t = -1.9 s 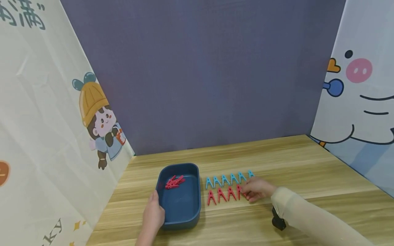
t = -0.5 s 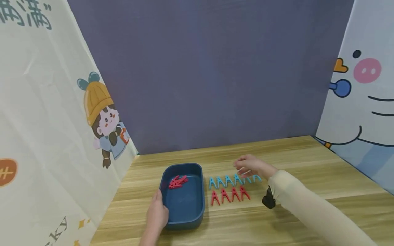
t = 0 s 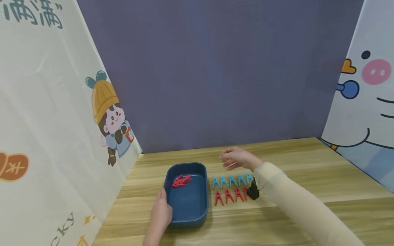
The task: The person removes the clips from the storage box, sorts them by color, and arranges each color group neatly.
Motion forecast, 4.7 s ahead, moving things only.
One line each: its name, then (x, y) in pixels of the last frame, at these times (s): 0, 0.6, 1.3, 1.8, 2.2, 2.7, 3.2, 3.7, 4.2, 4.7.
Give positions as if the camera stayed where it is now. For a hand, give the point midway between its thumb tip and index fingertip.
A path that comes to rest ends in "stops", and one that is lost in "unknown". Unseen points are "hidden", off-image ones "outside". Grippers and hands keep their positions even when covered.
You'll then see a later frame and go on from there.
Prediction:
red clothespin: (185, 180) (185, 180) (185, 180) (185, 180) (185, 180) (184, 180) (183, 179) (183, 172) (183, 169) (189, 167)
right hand: (223, 158) (202, 156) (185, 163) (185, 170) (186, 175) (188, 178) (187, 177) (187, 172) (187, 169) (191, 168)

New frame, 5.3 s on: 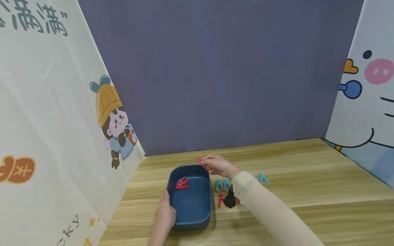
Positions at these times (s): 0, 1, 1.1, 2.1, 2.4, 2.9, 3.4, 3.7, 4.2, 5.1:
red clothespin: (201, 162) (219, 163) (222, 162) (241, 165) (247, 169) (255, 178) (260, 186) (261, 190) stops
right hand: (202, 164) (221, 163) (224, 163) (243, 166) (249, 170) (257, 179) (263, 188) (264, 191) (265, 194) (253, 167)

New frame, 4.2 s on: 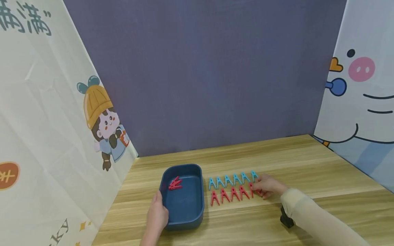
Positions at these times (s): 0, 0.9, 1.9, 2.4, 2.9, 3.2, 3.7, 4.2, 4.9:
right hand: (257, 191) (244, 165) (210, 151) (196, 154) (184, 161) (177, 166) (176, 171) (178, 175) (178, 179)

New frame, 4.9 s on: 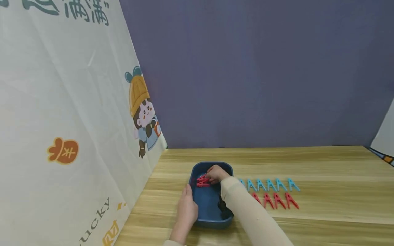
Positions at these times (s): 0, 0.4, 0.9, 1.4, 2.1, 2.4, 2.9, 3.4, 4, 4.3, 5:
red clothespin: (203, 180) (203, 182) (203, 179) (205, 174) (213, 168) (220, 166) (231, 162) (243, 160) (257, 158) (262, 159) (273, 162)
right hand: (208, 177) (206, 183) (206, 180) (207, 174) (216, 169) (222, 166) (234, 162) (246, 161) (261, 159) (266, 159) (278, 163)

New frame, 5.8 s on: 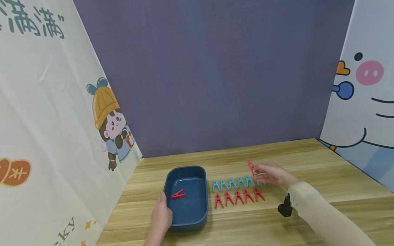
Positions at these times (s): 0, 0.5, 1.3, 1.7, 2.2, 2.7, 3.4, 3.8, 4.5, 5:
red clothespin: (252, 168) (259, 174) (266, 184) (267, 189) stops
right hand: (257, 169) (264, 176) (272, 188) (274, 193) (275, 194) (275, 193) (253, 168) (225, 170) (193, 168) (179, 174)

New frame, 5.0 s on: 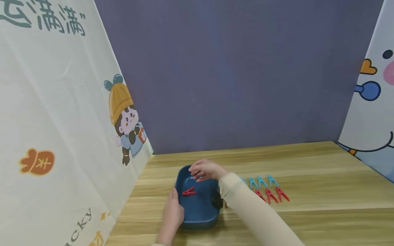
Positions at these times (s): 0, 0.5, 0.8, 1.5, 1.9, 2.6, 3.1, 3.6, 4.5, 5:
red clothespin: (189, 192) (189, 192) (189, 192) (189, 192) (189, 193) (188, 192) (188, 183) (195, 173) (220, 166) (238, 164)
right hand: (191, 171) (188, 176) (190, 181) (191, 190) (191, 192) (190, 189) (191, 183) (198, 174) (223, 168) (242, 166)

